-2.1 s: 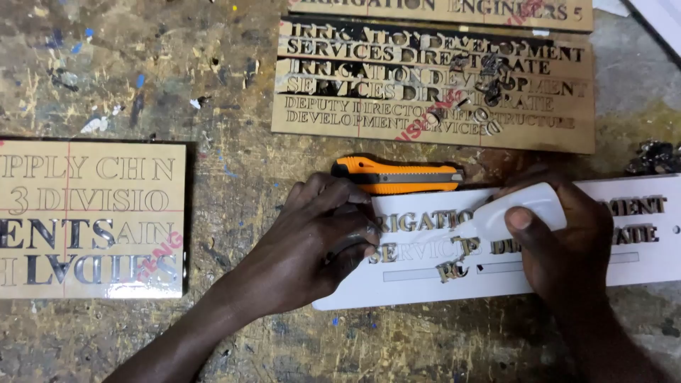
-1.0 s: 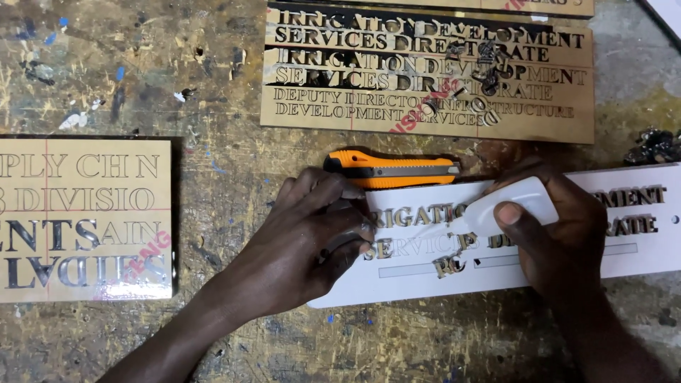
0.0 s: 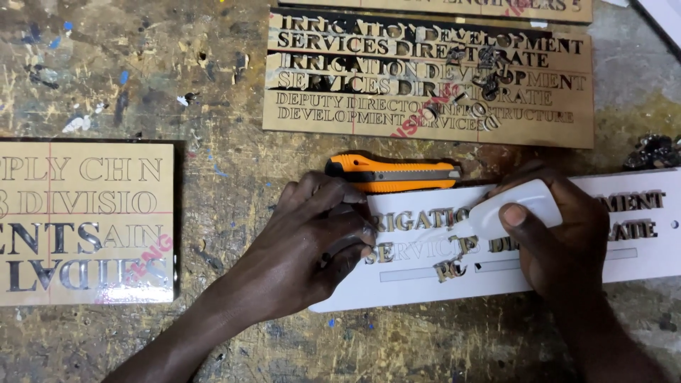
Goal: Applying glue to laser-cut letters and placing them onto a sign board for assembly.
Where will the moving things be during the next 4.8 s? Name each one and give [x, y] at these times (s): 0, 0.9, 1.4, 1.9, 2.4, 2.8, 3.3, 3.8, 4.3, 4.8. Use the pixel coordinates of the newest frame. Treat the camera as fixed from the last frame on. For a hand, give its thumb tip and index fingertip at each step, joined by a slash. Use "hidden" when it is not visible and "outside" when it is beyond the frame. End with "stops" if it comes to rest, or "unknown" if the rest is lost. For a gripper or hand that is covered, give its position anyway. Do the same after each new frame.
white glue bottle: [514, 211] [516, 206] [569, 186] [544, 168] [514, 156] stops
laser-cut letter R: [443, 270] [443, 270] [443, 270] [443, 270] [443, 270] [443, 270] [447, 273] [412, 256] [402, 255] [401, 254]
right hand: [510, 207]/[504, 202] [511, 203]/[505, 195] [577, 201]/[553, 166] [516, 180]/[534, 152] [537, 185]/[535, 159] [479, 284]/[474, 253] [449, 278]/[449, 271] [425, 266]/[415, 247] [408, 269]/[403, 248] [408, 266]/[402, 248]

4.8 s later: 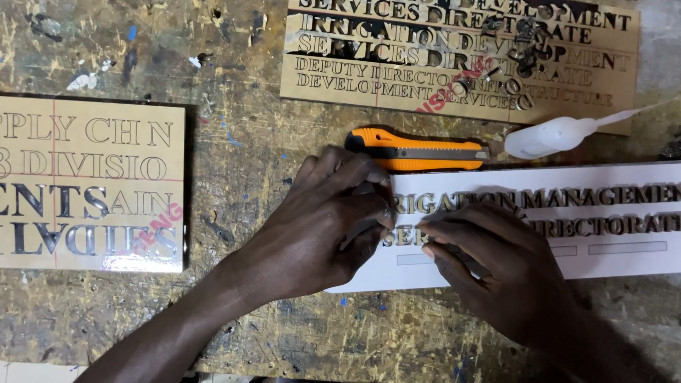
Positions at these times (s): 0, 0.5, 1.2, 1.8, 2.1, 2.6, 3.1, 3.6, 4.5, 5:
left hand: [377, 234]/[389, 228] [375, 236]/[388, 228] [377, 235]/[389, 227] [378, 234]/[389, 228] [376, 234]/[409, 217] [377, 235]/[406, 228] [378, 236]/[423, 228] [378, 241]/[425, 234] [372, 236]/[416, 226] [371, 235]/[410, 204]

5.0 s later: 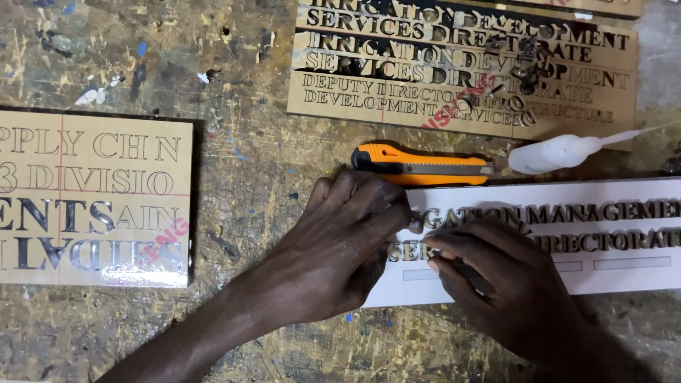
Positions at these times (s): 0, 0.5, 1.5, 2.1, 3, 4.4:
left hand: [378, 250]/[417, 221] [376, 248]/[421, 228] [383, 254]/[427, 240] [379, 254]/[421, 241] [383, 256]/[419, 244] [383, 262]/[431, 250]
right hand: [433, 263]/[428, 242] [433, 261]/[425, 241] [434, 263]/[433, 245] [437, 261]/[433, 244] [433, 261]/[431, 246] [456, 285]/[440, 265]

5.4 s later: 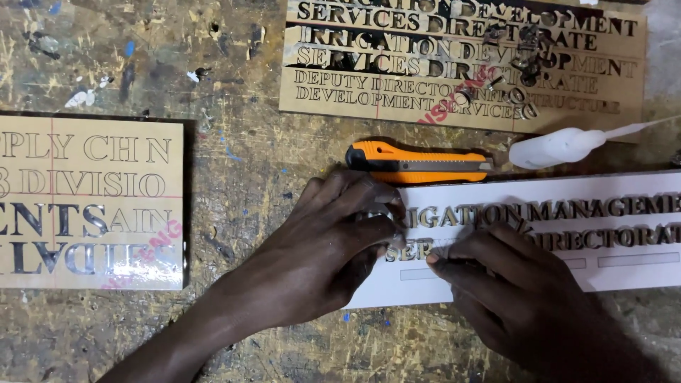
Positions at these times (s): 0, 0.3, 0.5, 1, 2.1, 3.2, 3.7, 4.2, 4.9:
white glue bottle: [555, 148] [555, 148] [555, 148] [555, 148] [555, 148] [596, 163] [675, 156] [680, 159] outside
left hand: [379, 251]/[401, 241] [384, 251]/[399, 244] [382, 250]/[399, 246] [388, 249]/[396, 245] [407, 258]/[420, 240] [454, 203]/[451, 181] [462, 292]/[472, 252] [505, 293]/[501, 228] [518, 245]/[530, 223]
right hand: [451, 284]/[433, 265] [449, 284]/[434, 264] [450, 285]/[432, 262] [450, 281]/[433, 265] [593, 189]/[630, 144] [579, 185]/[607, 150] outside outside outside

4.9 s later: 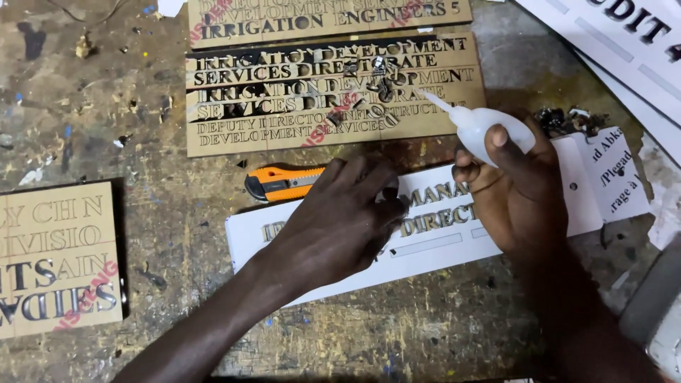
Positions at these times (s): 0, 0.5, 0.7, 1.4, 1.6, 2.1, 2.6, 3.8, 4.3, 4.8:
white glue bottle: [492, 134] [486, 141] [480, 140] [415, 204] [418, 204] [419, 204] [441, 171] [417, 196] stops
laser-cut letter V: hidden hidden [396, 217] [373, 229] [376, 232] [378, 226] hidden hidden hidden hidden
left hand: [394, 229]/[403, 209] [388, 235]/[394, 207] [401, 236]/[397, 207] [371, 242]/[365, 217] [374, 247]/[369, 226] [375, 237]/[365, 221] [310, 245]/[311, 211] [307, 242]/[307, 215] [305, 245]/[314, 212] [306, 243]/[315, 207]
right hand: [494, 136]/[491, 126] [487, 144]/[487, 124] [485, 144]/[485, 125] [391, 228]/[397, 187] [393, 231]/[401, 191] [394, 228]/[406, 190] [420, 189]/[451, 159] [412, 202]/[417, 190] stops

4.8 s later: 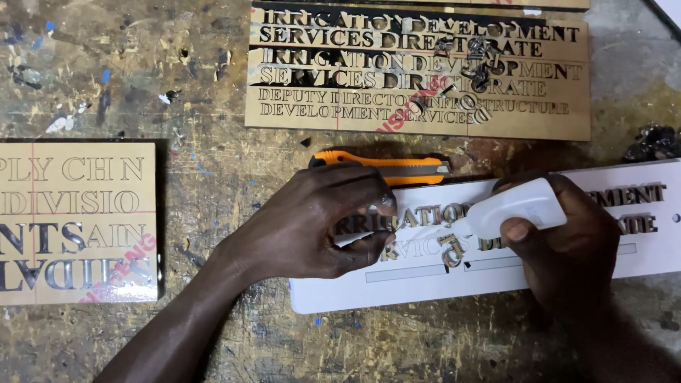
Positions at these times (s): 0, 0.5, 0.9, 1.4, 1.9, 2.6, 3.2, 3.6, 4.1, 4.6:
white glue bottle: [514, 210] [516, 210] [515, 210] [520, 206] [523, 200] [593, 176] [537, 154] [522, 152] stops
left hand: [379, 246]/[393, 206] [379, 245]/[392, 207] [381, 243]/[391, 209] [385, 245]/[392, 209] [384, 245]/[390, 211] [384, 242]/[392, 211] [392, 256]/[408, 216] [405, 245]/[397, 227] [428, 278]/[428, 250] [431, 275]/[438, 256]
right hand: [510, 218]/[504, 201] [508, 219]/[504, 201] [509, 217]/[500, 203] [515, 213]/[509, 198] [518, 207]/[515, 200] [582, 176]/[537, 207] [521, 171]/[549, 142] [619, 159]/[636, 170] [437, 285]/[437, 256] [446, 283]/[457, 255]

